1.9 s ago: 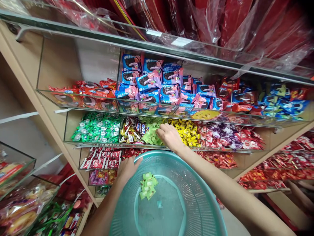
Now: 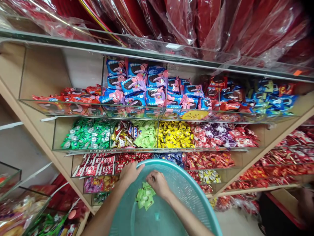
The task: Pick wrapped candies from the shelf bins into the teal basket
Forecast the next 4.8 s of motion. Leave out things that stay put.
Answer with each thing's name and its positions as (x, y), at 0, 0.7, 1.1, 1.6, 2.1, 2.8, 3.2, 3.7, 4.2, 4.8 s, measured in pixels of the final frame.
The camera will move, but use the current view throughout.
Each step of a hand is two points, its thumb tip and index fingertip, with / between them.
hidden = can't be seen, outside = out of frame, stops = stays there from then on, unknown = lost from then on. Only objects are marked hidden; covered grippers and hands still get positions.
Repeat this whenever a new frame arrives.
light green wrapped candy: hidden hidden hidden hidden (154, 147) (140, 184) (142, 182) (144, 180) hidden hidden
left hand: (144, 164)/(138, 168) (140, 163)/(135, 166) (138, 164)/(135, 165) (137, 164)/(133, 166) (137, 164)/(132, 165) (137, 165)/(133, 166) (139, 164)/(135, 165) (139, 163)/(135, 166) (139, 162)/(134, 164) (137, 163)/(132, 166)
right hand: (148, 178)/(148, 182) (153, 149)/(153, 151) (155, 143)/(154, 143) (155, 143)/(154, 144) (154, 153)/(156, 156) (141, 185)/(147, 186) (140, 187)/(147, 189) (145, 185)/(150, 187) (150, 145)/(153, 147) (153, 142)/(153, 144)

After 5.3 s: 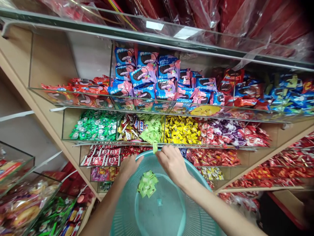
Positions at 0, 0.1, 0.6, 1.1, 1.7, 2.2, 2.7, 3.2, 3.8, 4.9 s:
light green wrapped candy: (155, 147) (154, 151) (155, 170) (156, 177) hidden hidden hidden hidden hidden hidden
light green wrapped candy: hidden hidden hidden hidden (151, 140) (159, 144) (157, 172) (158, 177) (156, 175) hidden
right hand: (158, 154)/(159, 156) (157, 158)/(158, 161) (158, 175)/(161, 179) (158, 181)/(160, 184) (152, 147)/(153, 147) (159, 149)/(157, 145) (162, 173)/(162, 175) (162, 177)/(162, 179) (158, 182)/(158, 183) (154, 138)/(156, 139)

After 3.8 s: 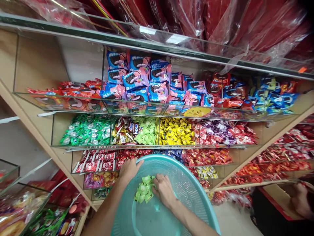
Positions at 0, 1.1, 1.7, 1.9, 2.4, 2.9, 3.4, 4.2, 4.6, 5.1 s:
light green wrapped candy: hidden (148, 139) (153, 147) (150, 169) (152, 178) hidden hidden hidden hidden hidden
light green wrapped candy: hidden hidden hidden hidden hidden hidden (139, 138) (144, 143) (153, 175) (152, 174)
right hand: (154, 186)/(155, 187) (149, 141)/(151, 142) (158, 150)/(159, 152) (156, 173)/(158, 175) (154, 182)/(156, 185) (149, 169)/(152, 171) (141, 139)/(142, 140) (147, 143)/(146, 144) (155, 173)/(156, 174) (154, 167)/(153, 168)

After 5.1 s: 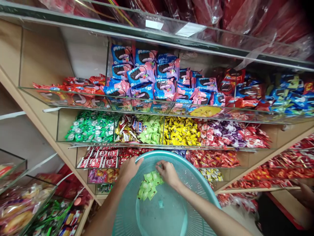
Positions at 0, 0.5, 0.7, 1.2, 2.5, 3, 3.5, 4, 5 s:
light green wrapped candy: hidden (141, 137) (141, 137) (143, 134) (149, 174) hidden hidden hidden hidden
light green wrapped candy: hidden hidden hidden hidden hidden hidden (152, 132) (145, 164) (156, 177)
right hand: (157, 166)/(156, 167) (147, 139)/(146, 140) (145, 139)/(145, 139) (146, 135)/(146, 136) (150, 170)/(151, 172) (154, 134)/(154, 136) (153, 131)/(153, 133) (152, 162)/(151, 161) (162, 181)/(160, 178)

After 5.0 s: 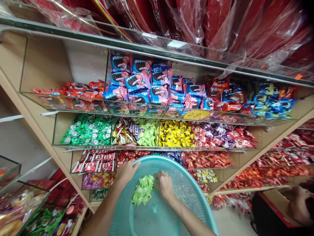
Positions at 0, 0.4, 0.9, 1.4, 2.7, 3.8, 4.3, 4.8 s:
light green wrapped candy: hidden hidden (144, 139) (145, 142) (142, 180) hidden hidden hidden
light green wrapped candy: hidden hidden hidden hidden hidden (150, 142) (146, 171) (141, 179)
right hand: (158, 183)/(156, 180) (152, 150)/(152, 150) (147, 140)/(147, 141) (152, 138)/(150, 141) (142, 174)/(144, 177) (152, 141)/(152, 144) (150, 168)/(151, 172) (142, 175)/(144, 178)

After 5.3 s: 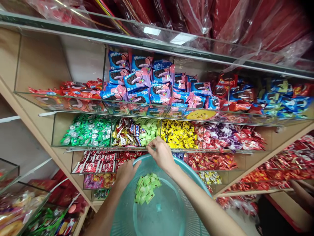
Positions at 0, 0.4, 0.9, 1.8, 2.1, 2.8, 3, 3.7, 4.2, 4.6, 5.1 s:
light green wrapped candy: hidden (145, 142) (144, 142) (145, 181) (146, 180) hidden hidden hidden hidden hidden hidden
light green wrapped candy: hidden hidden hidden hidden hidden (143, 136) (143, 136) (148, 172) (145, 179) hidden hidden
right hand: (148, 147)/(148, 149) (147, 145)/(147, 147) (148, 145)/(147, 149) (148, 177)/(148, 180) (149, 176)/(148, 177) (146, 137)/(149, 138) (148, 138)/(148, 139) (151, 177)/(150, 179) (150, 174)/(148, 175) (147, 169)/(148, 171) (147, 142)/(150, 141)

